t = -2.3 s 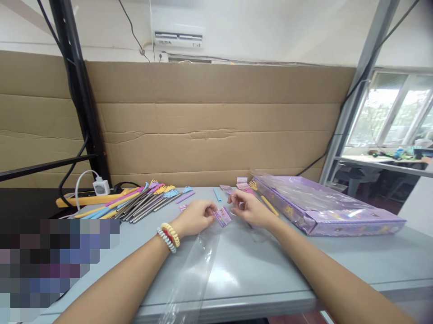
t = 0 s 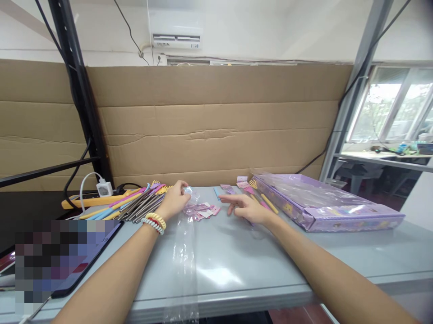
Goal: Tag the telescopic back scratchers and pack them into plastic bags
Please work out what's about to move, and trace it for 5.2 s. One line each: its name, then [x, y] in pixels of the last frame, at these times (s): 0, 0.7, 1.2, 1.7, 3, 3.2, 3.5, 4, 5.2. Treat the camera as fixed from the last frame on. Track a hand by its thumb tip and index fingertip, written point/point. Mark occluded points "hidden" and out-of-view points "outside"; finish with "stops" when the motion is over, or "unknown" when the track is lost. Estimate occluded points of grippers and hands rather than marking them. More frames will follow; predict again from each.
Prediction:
clear plastic bag: [183, 257] [209, 265] [234, 245] [248, 170] hidden hidden hidden hidden hidden
purple telescopic back scratcher: [245, 210] [245, 210] [245, 210] [245, 210] [245, 210] [245, 210] [243, 209] [244, 205] [213, 193]
clear plastic bag with pink header: [254, 226] [254, 226] [254, 226] [254, 226] [254, 226] [254, 226] [247, 216] [246, 209] [211, 195]
purple handle grip: [249, 217] [249, 217] [249, 217] [249, 217] [249, 217] [249, 217] [249, 217] [251, 220] [227, 195]
left hand: [186, 196]/[189, 188] [218, 212]/[217, 204] [194, 185]/[194, 191] [186, 177]/[188, 181] [204, 193]/[202, 193] [202, 195]/[202, 197] [199, 203]/[197, 201] [202, 206]/[199, 198] [187, 192]/[189, 192]
right hand: [236, 213]/[218, 199] [223, 210]/[225, 214] [224, 218]/[213, 201] [248, 178]/[249, 170] [292, 166]/[307, 163] [268, 174]/[269, 173] [242, 202]/[243, 201] [242, 206]/[242, 205] [235, 198]/[236, 200]

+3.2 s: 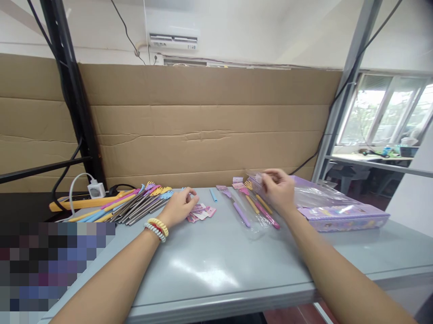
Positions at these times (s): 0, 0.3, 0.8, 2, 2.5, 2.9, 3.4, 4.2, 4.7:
purple telescopic back scratcher: [238, 210] [238, 210] [239, 206] [209, 195] [211, 195] [210, 192] [212, 195] [211, 202] [212, 197]
clear plastic bag with pink header: [242, 215] [242, 216] [241, 210] [206, 196] [208, 196] [207, 194] [207, 196] stops
purple handle grip: [244, 218] [244, 218] [246, 221] [222, 196] [225, 196] [225, 194] [226, 198] [224, 205] [227, 198]
left hand: [198, 197]/[197, 198] [194, 204]/[192, 202] [197, 207]/[195, 200] [183, 193]/[184, 193] [188, 195]/[190, 194] [181, 192]/[186, 189] [180, 193]/[185, 188] [186, 195]/[187, 195] [189, 200]/[186, 200]
right hand: [263, 175]/[263, 174] [237, 203]/[238, 202] [237, 207]/[237, 206] [230, 199]/[231, 201] [231, 197]/[232, 203] [232, 194]/[234, 198] [232, 201]/[233, 203] [230, 206]/[231, 211] [232, 197]/[243, 207]

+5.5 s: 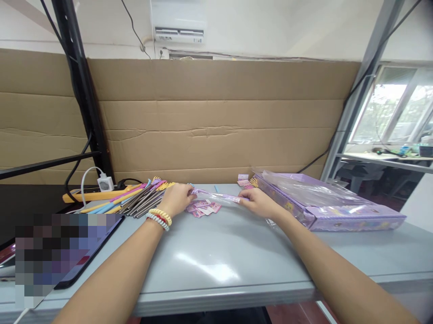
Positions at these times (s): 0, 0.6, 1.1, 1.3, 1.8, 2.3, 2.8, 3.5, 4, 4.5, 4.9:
purple telescopic back scratcher: [219, 196] [219, 193] [230, 187] [234, 177] [257, 167] [244, 169] [266, 187] [249, 195] [238, 198] [224, 192] [223, 200]
clear plastic bag with pink header: [214, 197] [211, 194] [201, 182] [193, 170] [211, 226] [226, 218] [230, 218] [209, 238] [213, 244] stops
purple handle grip: [233, 199] [233, 195] [239, 189] [245, 183] [262, 183] [251, 187] [244, 190] [230, 203] [217, 202] [208, 194] [212, 202]
left hand: [195, 195]/[191, 197] [190, 192]/[188, 194] [178, 182]/[181, 183] [177, 177]/[181, 177] [181, 197]/[192, 196] [183, 205]/[195, 206] [189, 206]/[191, 209] [194, 196]/[199, 195] [219, 206]/[222, 202] [208, 196]/[210, 199] [216, 204]/[216, 205]
right hand: [237, 200]/[243, 207] [238, 197]/[246, 205] [243, 190]/[254, 198] [248, 183]/[257, 194] [261, 170]/[258, 182] [247, 183]/[246, 187] [244, 188]/[244, 191] [241, 190]/[242, 197] [232, 197]/[224, 200] [238, 189]/[239, 192] [227, 201]/[228, 206]

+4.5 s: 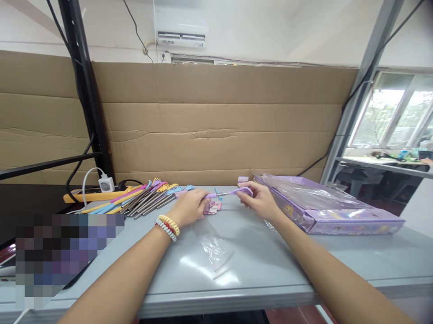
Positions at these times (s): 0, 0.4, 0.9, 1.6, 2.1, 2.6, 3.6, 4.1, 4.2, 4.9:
purple telescopic back scratcher: [225, 193] [223, 202] [222, 203] [228, 179] [242, 178] [250, 179] [253, 182] [236, 177] [234, 178] [238, 182]
purple handle grip: [208, 196] [212, 204] [217, 205] hidden hidden hidden hidden hidden hidden hidden
left hand: [208, 198]/[210, 201] [216, 205]/[216, 206] [220, 204]/[215, 210] [181, 186]/[180, 190] [170, 184]/[171, 187] [169, 181]/[168, 189] [182, 190]/[178, 197] [168, 179]/[160, 194] [164, 179]/[159, 192] [178, 180]/[172, 190]
right hand: [238, 191]/[239, 194] [228, 203]/[228, 208] [226, 202]/[228, 209] [277, 170]/[283, 179] [322, 168]/[326, 176] [339, 170]/[333, 179] [327, 173]/[319, 175] [299, 165]/[296, 169] [299, 166]/[297, 169] [312, 166]/[304, 167]

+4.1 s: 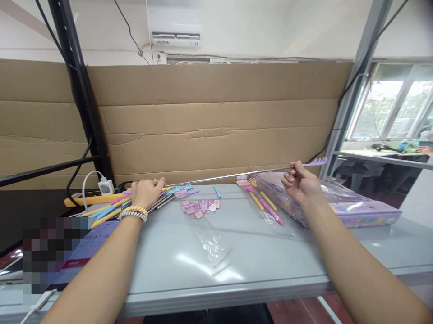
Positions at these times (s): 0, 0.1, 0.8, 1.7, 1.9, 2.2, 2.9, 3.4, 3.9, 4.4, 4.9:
purple telescopic back scratcher: [233, 176] [232, 176] [235, 180] [223, 202] [221, 183] [213, 173] [228, 179] [230, 185] [223, 176] [233, 179] [237, 179]
purple handle grip: hidden hidden hidden hidden [217, 185] [217, 187] [216, 191] [215, 190] [213, 188] [221, 194] [222, 193]
left hand: [166, 180]/[159, 194] [163, 179]/[158, 193] [176, 180]/[171, 190] [225, 200]/[219, 202] [221, 189]/[217, 193] [212, 178]/[209, 182] [217, 192]/[218, 195] [224, 190]/[221, 204] [213, 194]/[214, 193] [233, 203]/[229, 196] [233, 200]/[217, 210]
right hand: [295, 161]/[293, 165] [295, 162]/[293, 165] [308, 162]/[300, 163] [223, 203]/[219, 194] [222, 179]/[220, 175] [218, 158]/[219, 165] [229, 162]/[231, 177] [220, 169]/[231, 181] [210, 178]/[219, 175] [215, 175]/[231, 181] [222, 171]/[238, 177]

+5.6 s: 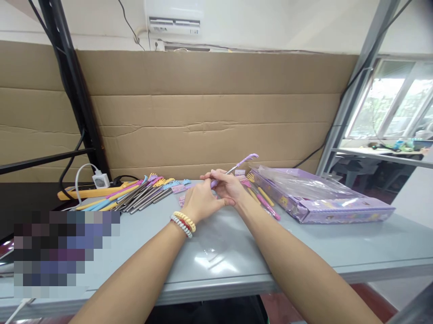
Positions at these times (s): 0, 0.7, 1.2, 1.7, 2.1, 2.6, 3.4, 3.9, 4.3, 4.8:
purple telescopic back scratcher: [232, 170] [233, 177] [238, 173] [276, 150] [228, 171] [218, 178] [205, 179] [205, 179] [217, 174] [222, 173]
purple handle grip: [214, 184] [211, 187] [211, 187] [200, 181] [193, 177] [178, 170] [152, 179] [152, 184] stops
left hand: [234, 201]/[217, 185] [227, 199]/[209, 199] [225, 200]/[209, 195] [191, 175]/[186, 187] [192, 179]/[194, 177] [176, 178]/[178, 176] [160, 186]/[157, 185] [180, 177]/[178, 177] [206, 185]/[207, 190] [215, 189]/[213, 191]
right hand: [213, 169]/[217, 178] [229, 160]/[229, 176] [224, 161]/[218, 180] [251, 148]/[252, 167] [213, 172]/[216, 188] [204, 184]/[211, 198] [201, 190]/[213, 199] [202, 187]/[212, 198] [207, 179]/[211, 194] [208, 179]/[212, 193]

